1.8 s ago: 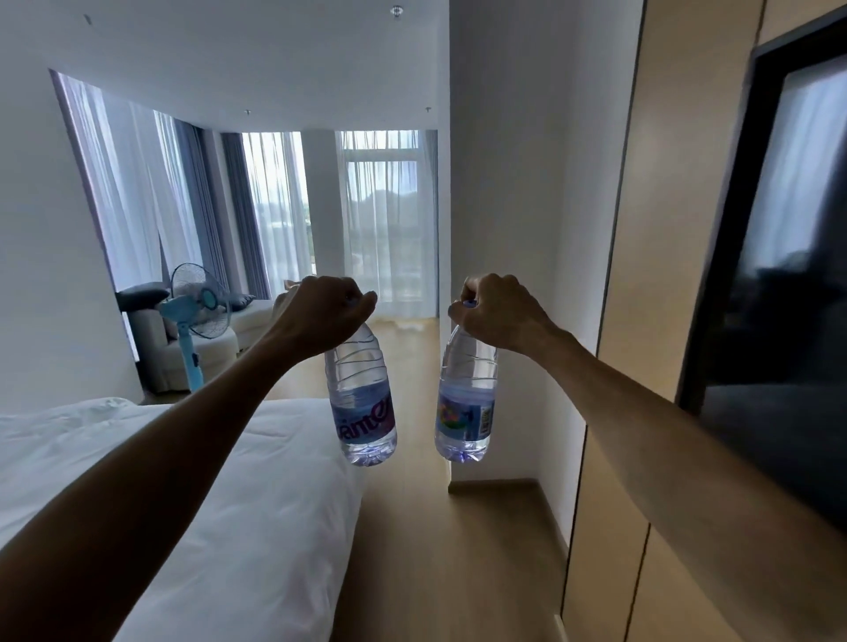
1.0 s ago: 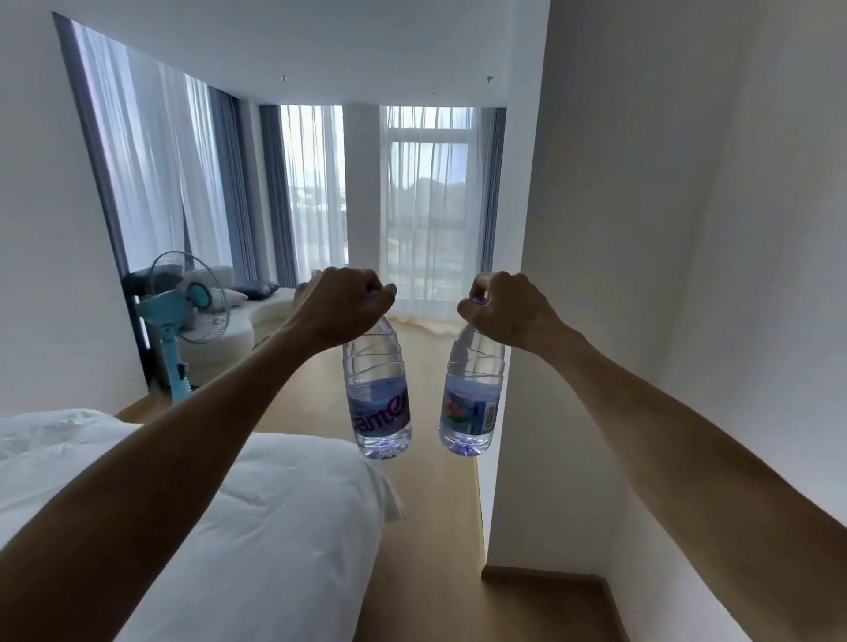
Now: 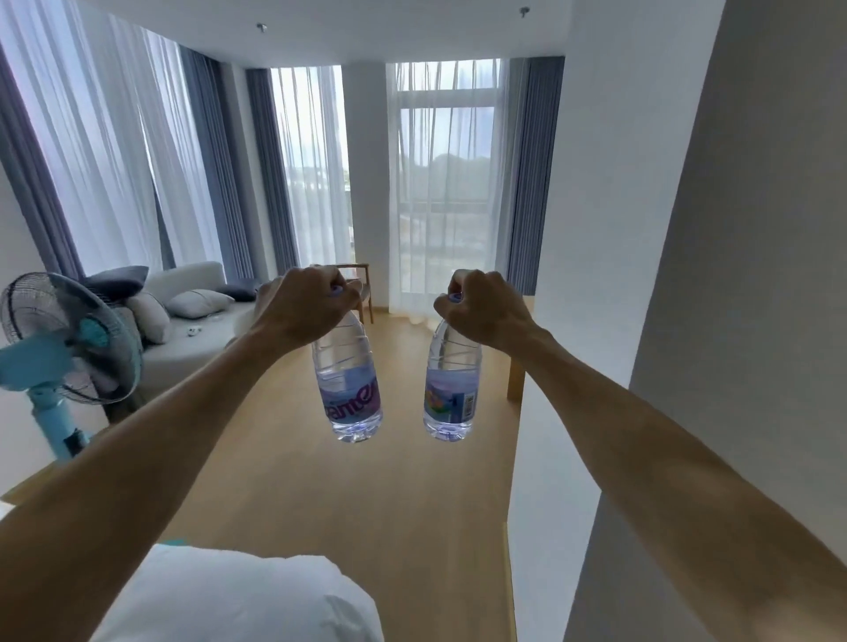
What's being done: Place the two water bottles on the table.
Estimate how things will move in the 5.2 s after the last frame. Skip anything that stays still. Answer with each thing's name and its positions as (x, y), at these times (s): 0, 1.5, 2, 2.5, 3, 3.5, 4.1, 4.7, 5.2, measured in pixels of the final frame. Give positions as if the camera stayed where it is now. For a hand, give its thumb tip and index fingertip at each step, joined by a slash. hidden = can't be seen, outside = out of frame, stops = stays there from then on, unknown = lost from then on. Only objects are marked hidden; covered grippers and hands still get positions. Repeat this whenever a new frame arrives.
clear water bottle with blue label: (347, 373) (417, 250) (436, 240) (478, 240) (519, 246) (559, 256) (581, 274) (588, 284) (588, 285)
clear water bottle with blue label: (453, 373) (452, 252) (463, 242) (501, 244) (539, 249) (568, 258) (584, 273) (589, 281) (589, 281)
left hand: (360, 281)/(341, 297) (422, 213)/(418, 221) (442, 212)/(438, 220) (483, 217)/(478, 223) (526, 228)/(521, 233) (573, 248)/(565, 247) (593, 273)/(591, 272) (594, 283)/(599, 282) (593, 284)/(599, 282)
right hand: (440, 299)/(451, 302) (448, 219)/(453, 222) (463, 219)/(465, 220) (504, 224)/(506, 226) (548, 236)/(550, 238) (586, 255)/(587, 257) (598, 276)/(600, 278) (596, 285)/(601, 285) (597, 284)/(601, 284)

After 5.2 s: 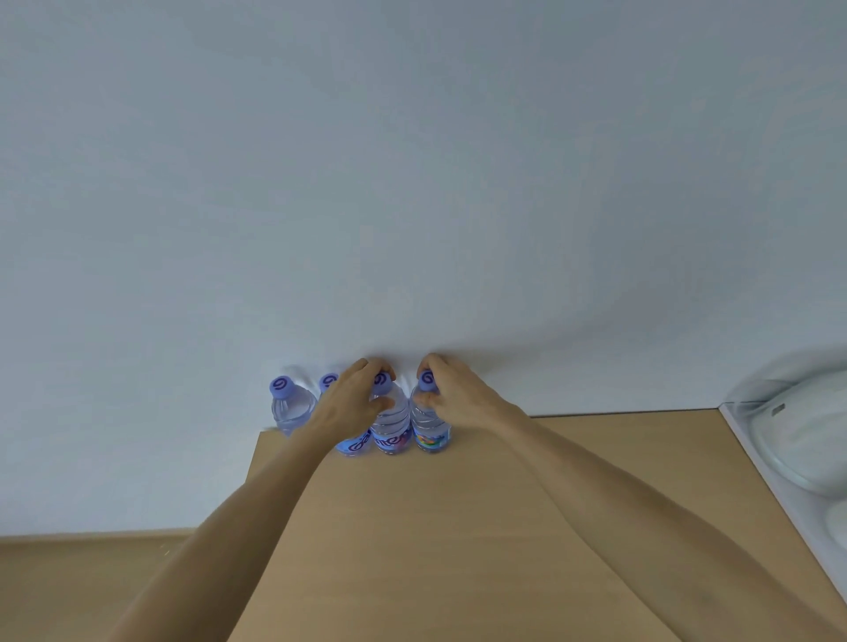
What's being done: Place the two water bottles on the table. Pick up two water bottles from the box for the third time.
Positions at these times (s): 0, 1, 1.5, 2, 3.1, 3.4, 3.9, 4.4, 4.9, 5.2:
clear water bottle with blue label: (389, 417) (364, 430) hidden hidden hidden hidden hidden hidden hidden hidden
clear water bottle with blue label: (429, 416) (409, 429) hidden hidden hidden hidden hidden hidden hidden hidden
left hand: (388, 399)/(387, 378) (407, 334)/(414, 319) outside unknown
right hand: (420, 392)/(426, 380) (490, 362)/(506, 349) outside unknown

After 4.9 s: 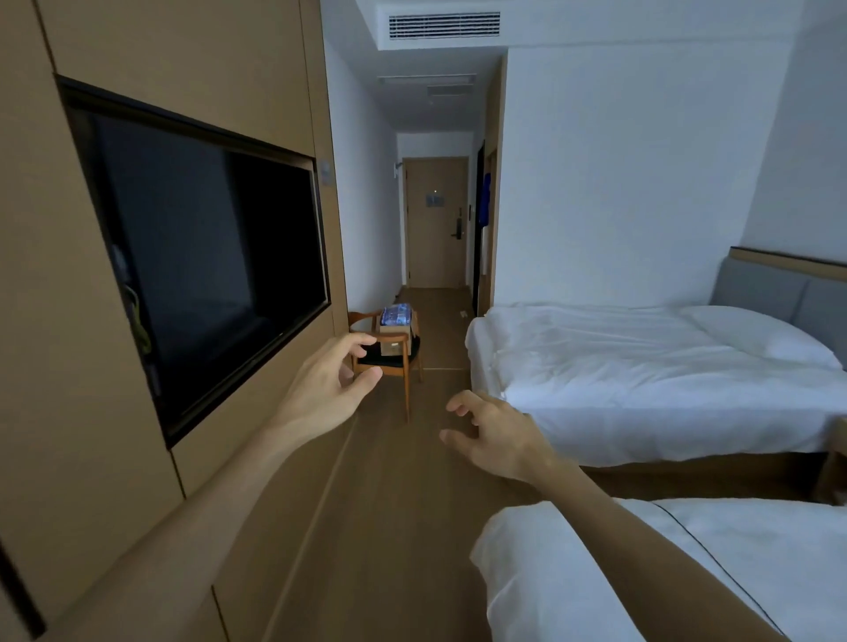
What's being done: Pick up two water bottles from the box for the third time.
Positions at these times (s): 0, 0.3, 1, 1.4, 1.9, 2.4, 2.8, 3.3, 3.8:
left hand: (376, 370)/(377, 340) (382, 320)/(378, 299) (388, 270)/(387, 259) (401, 264)/(399, 254) (408, 261)/(406, 256) (410, 255)/(409, 252) (411, 259)/(409, 256) (402, 268)/(400, 267) (381, 290)/(382, 289)
right hand: (441, 431)/(447, 407) (430, 362)/(435, 347) (420, 298)/(424, 291) (424, 282)/(426, 276) (426, 271)/(428, 267) (425, 267)/(427, 266) (426, 267)/(426, 267) (414, 273)/(413, 273) (395, 289)/(393, 291)

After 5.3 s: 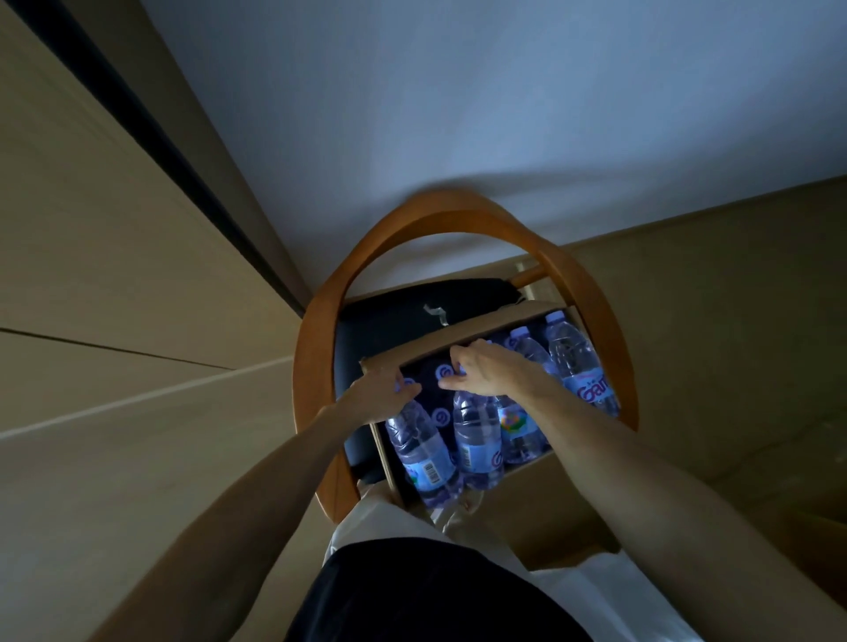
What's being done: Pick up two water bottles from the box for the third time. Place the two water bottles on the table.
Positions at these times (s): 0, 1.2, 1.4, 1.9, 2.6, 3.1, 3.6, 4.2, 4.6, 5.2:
clear water bottle with blue label: (422, 449) outside outside hidden hidden hidden hidden hidden hidden hidden
clear water bottle with blue label: (478, 434) (399, 518) outside hidden hidden hidden hidden hidden hidden hidden
left hand: (418, 386)/(400, 391) (60, 613)/(53, 610) unknown
right hand: (443, 381)/(464, 369) (376, 404)/(394, 413) (14, 588)/(85, 569) unknown

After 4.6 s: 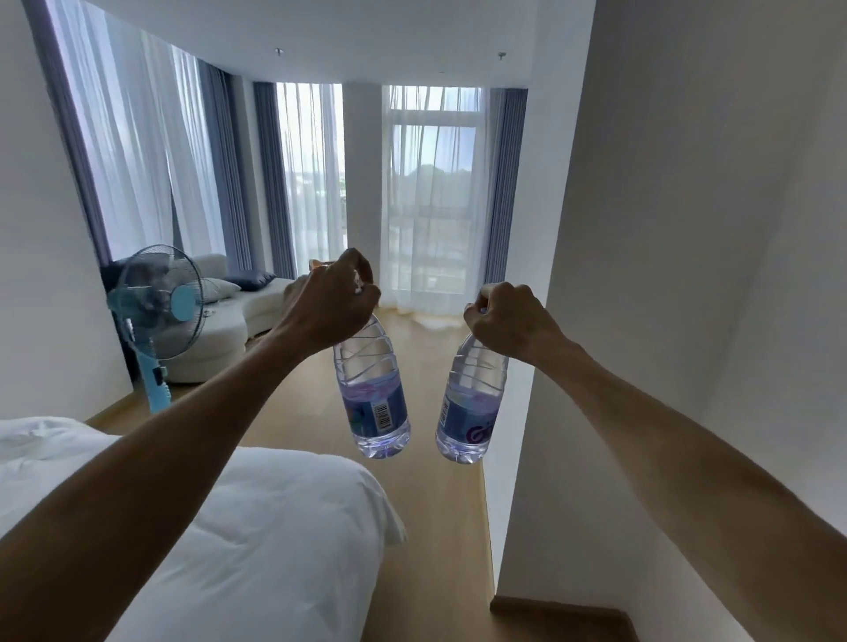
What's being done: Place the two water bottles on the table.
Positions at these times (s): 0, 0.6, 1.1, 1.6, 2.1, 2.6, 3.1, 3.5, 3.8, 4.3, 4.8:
clear water bottle with blue label: (371, 385) (388, 298) (401, 269) (406, 258) (415, 251) (428, 241) (453, 241) (488, 243) (516, 248) (543, 264) (552, 278)
clear water bottle with blue label: (471, 396) (444, 304) (440, 272) (438, 262) (445, 254) (454, 244) (472, 247) (503, 248) (529, 253) (550, 268) (554, 281)
left hand: (374, 284)/(367, 274) (387, 245)/(386, 241) (399, 228)/(397, 227) (400, 225)/(401, 224) (414, 225)/(415, 224) (426, 219)/(427, 218) (453, 225)/(454, 224) (492, 229)/(493, 228) (522, 235)/(523, 234) (553, 255)/(554, 254) (563, 271)/(562, 272)
right hand: (470, 309)/(477, 319) (449, 257)/(452, 262) (443, 238)/(445, 242) (440, 235)/(441, 238) (449, 233)/(449, 236) (457, 227)/(458, 229) (479, 233)/(479, 235) (513, 237)/(512, 238) (542, 242)/(541, 243) (564, 260)/(562, 261) (564, 276)/(564, 278)

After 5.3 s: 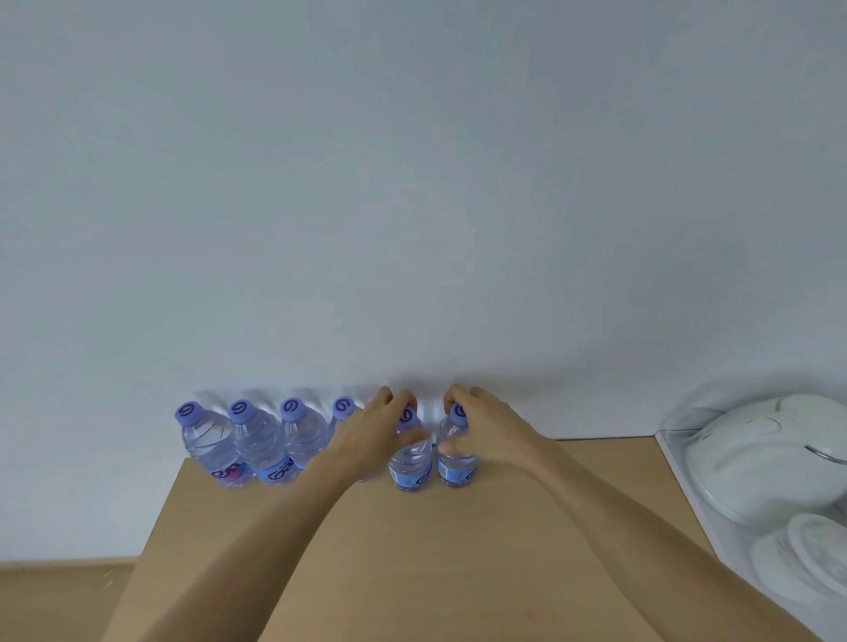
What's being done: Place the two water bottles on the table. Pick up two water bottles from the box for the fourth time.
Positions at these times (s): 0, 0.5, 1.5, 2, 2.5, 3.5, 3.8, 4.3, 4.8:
left hand: (423, 431)/(408, 411) (404, 434)/(396, 405) (394, 402)/(394, 389) (624, 455)/(635, 446) unknown
right hand: (441, 446)/(450, 415) (437, 438)/(438, 403) (448, 430)/(459, 408) (739, 546)/(747, 537) unknown

